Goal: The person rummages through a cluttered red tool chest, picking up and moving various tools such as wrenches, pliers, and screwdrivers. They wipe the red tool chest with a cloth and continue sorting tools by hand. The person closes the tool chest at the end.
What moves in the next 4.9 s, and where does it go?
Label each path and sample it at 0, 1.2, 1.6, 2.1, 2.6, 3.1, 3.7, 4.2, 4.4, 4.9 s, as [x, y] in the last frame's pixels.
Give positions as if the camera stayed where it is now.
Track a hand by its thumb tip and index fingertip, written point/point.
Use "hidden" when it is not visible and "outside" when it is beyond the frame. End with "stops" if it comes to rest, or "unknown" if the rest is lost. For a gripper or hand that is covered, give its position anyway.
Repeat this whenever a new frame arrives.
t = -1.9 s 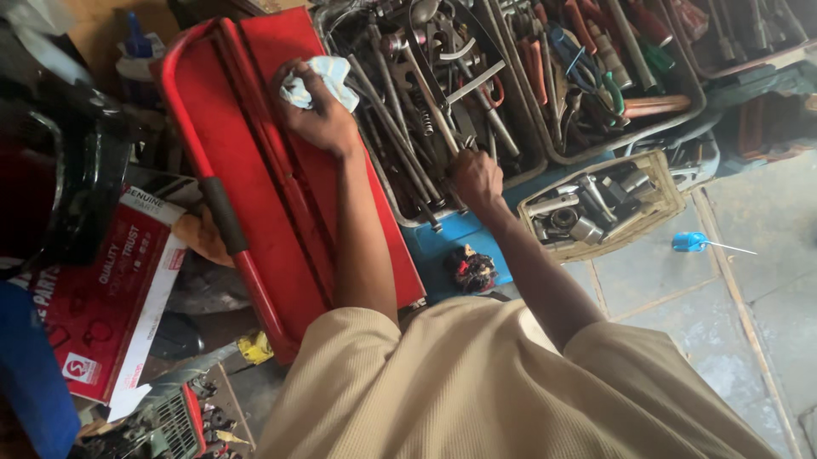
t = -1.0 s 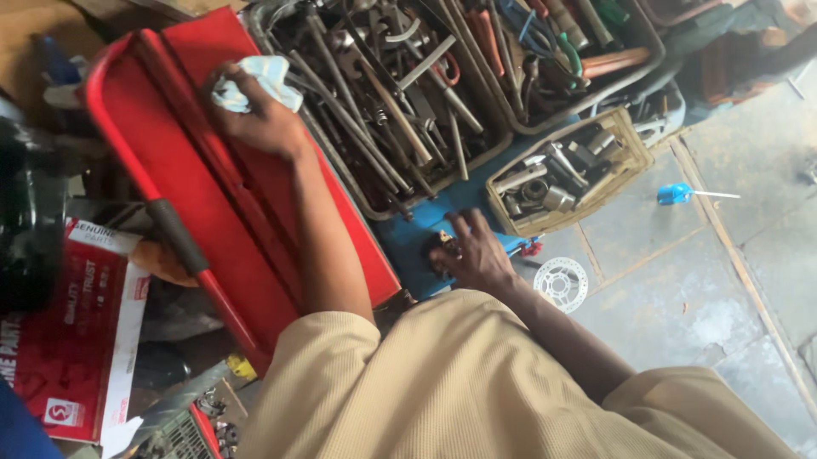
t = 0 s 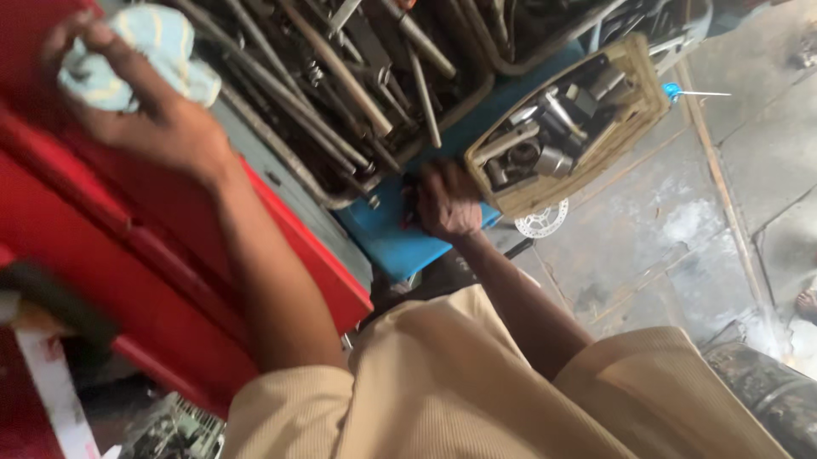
white and light blue cloth: [138, 59] [103, 74] [94, 77] [101, 76] [111, 79] [119, 84] [122, 92] [127, 105] [129, 107] [129, 112]
dark red and black rag: [414, 201] [406, 240] stops
left hand: [110, 51]/[79, 25] [77, 60]/[69, 42] [52, 50]/[45, 42] [55, 46]/[48, 39] [73, 58]/[66, 53] [90, 65]/[77, 61] [87, 66]/[79, 64] [95, 79]/[86, 74] [98, 81]/[82, 77] [108, 91]/[94, 85]
right hand: [413, 193]/[420, 170] [521, 18]/[521, 20] [443, 51]/[451, 35] [483, 10]/outside [363, 50]/[358, 12] [397, 67]/[402, 55] [387, 63]/[385, 53] outside outside outside

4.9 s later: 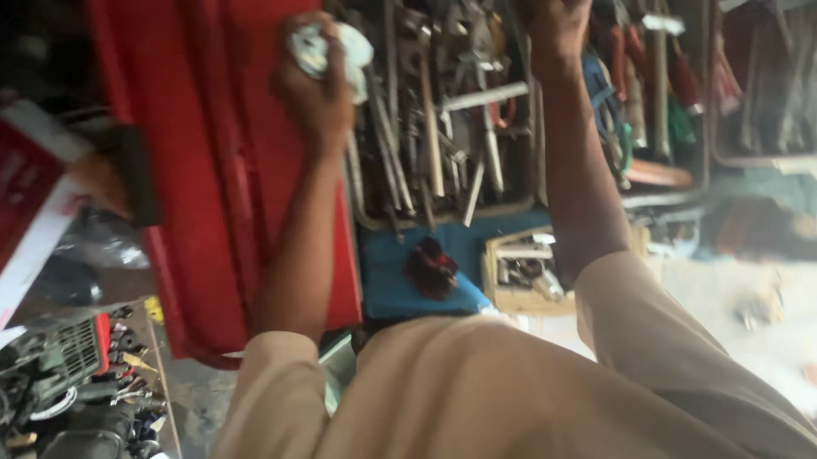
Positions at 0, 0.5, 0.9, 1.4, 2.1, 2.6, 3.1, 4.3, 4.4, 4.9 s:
red-handled scissors: [502, 108] [502, 108] [502, 108] [502, 108] [502, 108] [502, 108] [502, 108] [502, 117] [508, 129] [532, 163]
metal loop wrench with crossbar: [483, 57] [483, 57] [483, 57] [483, 57] [483, 57] [483, 57] [483, 57] [487, 48] [491, 64] [502, 74]
right hand: outside [570, 186]/[579, 184] [528, 188]/[535, 184] [520, 180]/[536, 179] [521, 171]/[532, 172] [521, 166]/[532, 170] [524, 163]/[533, 165] [497, 118]/[503, 99] [499, 128]/[502, 112] [532, 153]/[563, 181]

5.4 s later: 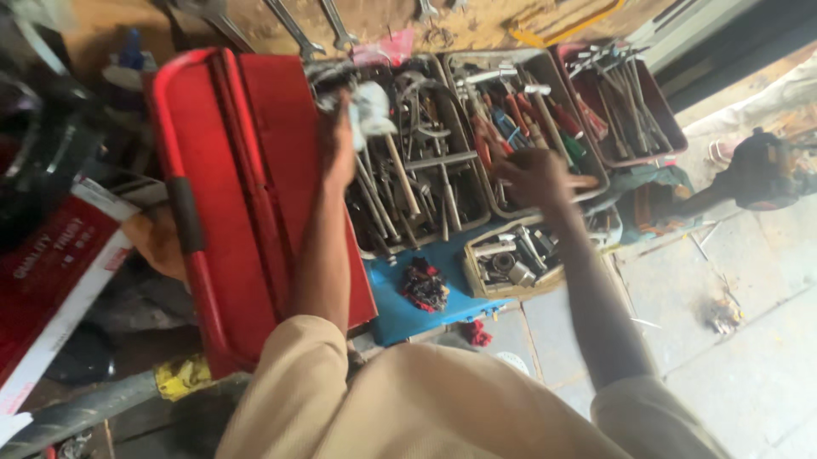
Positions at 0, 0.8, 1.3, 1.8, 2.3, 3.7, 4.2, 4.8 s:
white and light blue cloth: [369, 112] [402, 136] [366, 122] [358, 122] [359, 117] [358, 124] stops
red-handled scissors: [494, 150] [392, 169] [422, 239] [521, 177] [523, 181] [518, 177] [526, 182] [526, 182]
left hand: [348, 96]/[360, 101] [395, 108]/[396, 102] [354, 95]/[358, 91] [361, 103]/[357, 99] [368, 109]/[359, 100] [368, 113]/[357, 106] stops
right hand: [495, 167]/[502, 163] [396, 188]/[400, 192] [437, 260]/[441, 257] [525, 188]/[531, 191] [530, 188]/[535, 184] [516, 189]/[517, 193] [481, 223]/[483, 223] [471, 193]/[472, 187]

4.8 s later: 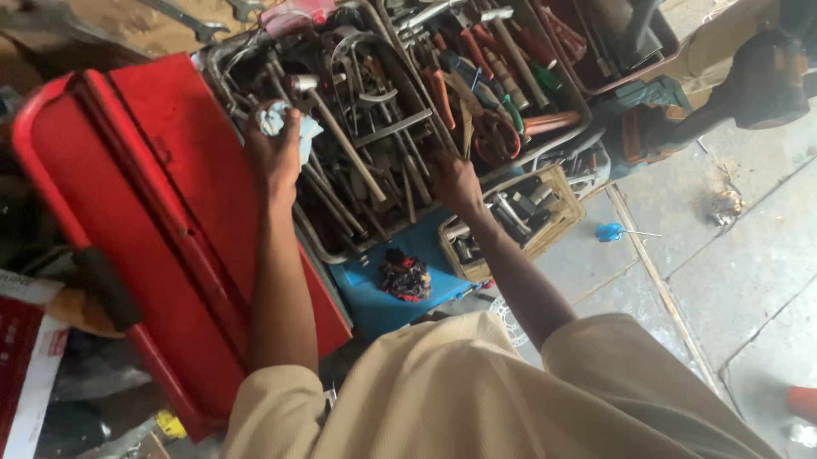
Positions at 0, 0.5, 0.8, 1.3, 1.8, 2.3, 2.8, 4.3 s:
white and light blue cloth: [288, 126] [297, 122] [296, 121] [295, 121] [253, 121] [246, 123] [252, 115] [254, 105]
steel T-shaped socket wrench: [517, 57] [517, 57] [511, 48] [510, 40] [451, 54] [345, 126] [370, 124] [370, 124]
left hand: [297, 112]/[283, 105] [306, 108]/[294, 98] [306, 109]/[294, 99] [300, 109]/[287, 98] [249, 109]/[236, 104] [242, 108]/[229, 103] [249, 101]/[237, 95] [257, 90]/[244, 82]
right hand: [433, 165]/[434, 157] [534, 94]/[541, 85] [528, 93]/[541, 84] [509, 91]/[517, 92] [464, 109]/[473, 111] [377, 176]/[390, 168] [428, 119]/[432, 86] [495, 118]/[504, 120]

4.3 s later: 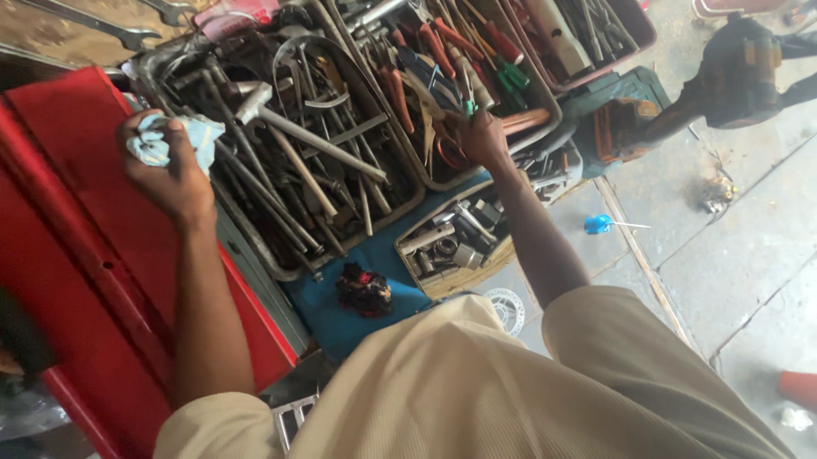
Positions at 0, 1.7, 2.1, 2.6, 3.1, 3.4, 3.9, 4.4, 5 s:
white and light blue cloth: [175, 142] [180, 149] [195, 156] [195, 153] [187, 163] [186, 162] [185, 156] [191, 150] [190, 145]
green-handled pliers: [470, 105] [420, 161] [420, 161] [420, 161] [420, 161] [420, 161] [420, 161] [425, 152] [422, 151]
blue-handled pliers: [428, 77] [428, 77] [408, 53] [405, 46] [399, 36] [394, 53] [405, 47] stops
left hand: [176, 126]/[161, 118] [183, 140]/[170, 134] [194, 136]/[179, 130] [199, 138]/[181, 130] [191, 149]/[173, 143] [190, 147]/[173, 138] [190, 143]/[175, 134] [196, 133]/[181, 122] [198, 128]/[181, 117]
right hand: [459, 126]/[469, 126] [439, 124]/[440, 106] [390, 90]/[392, 80] [420, 110]/[423, 88] [387, 60]/[388, 47] [407, 65]/[416, 54] [423, 92]/[430, 54] [456, 138]/[454, 122] [419, 169]/[436, 134]

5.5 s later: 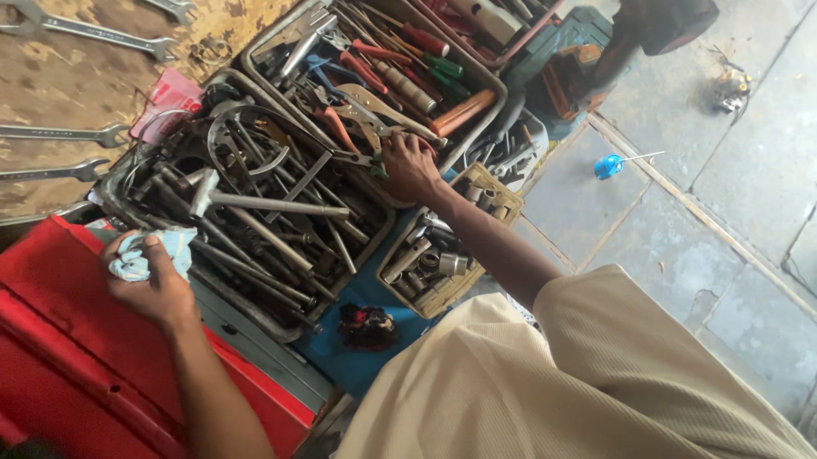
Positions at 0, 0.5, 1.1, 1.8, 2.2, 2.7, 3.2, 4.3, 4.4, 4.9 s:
white and light blue cloth: [152, 254] [158, 254] [159, 253] [157, 258] [155, 256] [151, 255] [149, 275] outside stops
orange rectangular case: [462, 113] [462, 113] [462, 113] [480, 73] [519, 121] [512, 132] [458, 163] stops
red toolbox lid flap: [140, 351] [140, 351] [140, 351] [140, 351] [140, 351] [140, 351] [140, 351] [184, 393] [180, 389] [232, 330]
left hand: [153, 239]/[137, 237] [157, 240]/[141, 238] [158, 235]/[142, 236] [159, 241]/[144, 240] [157, 243]/[143, 244] [161, 234]/[144, 233] [178, 225]/[183, 223] outside outside outside
right hand: [391, 180]/[390, 144] [392, 174]/[385, 142] [411, 152]/[405, 133] [489, 81]/[488, 60] [526, 106]/[529, 99] [526, 123]/[528, 122] [381, 247]/[367, 230] outside outside [308, 392]/[284, 391]

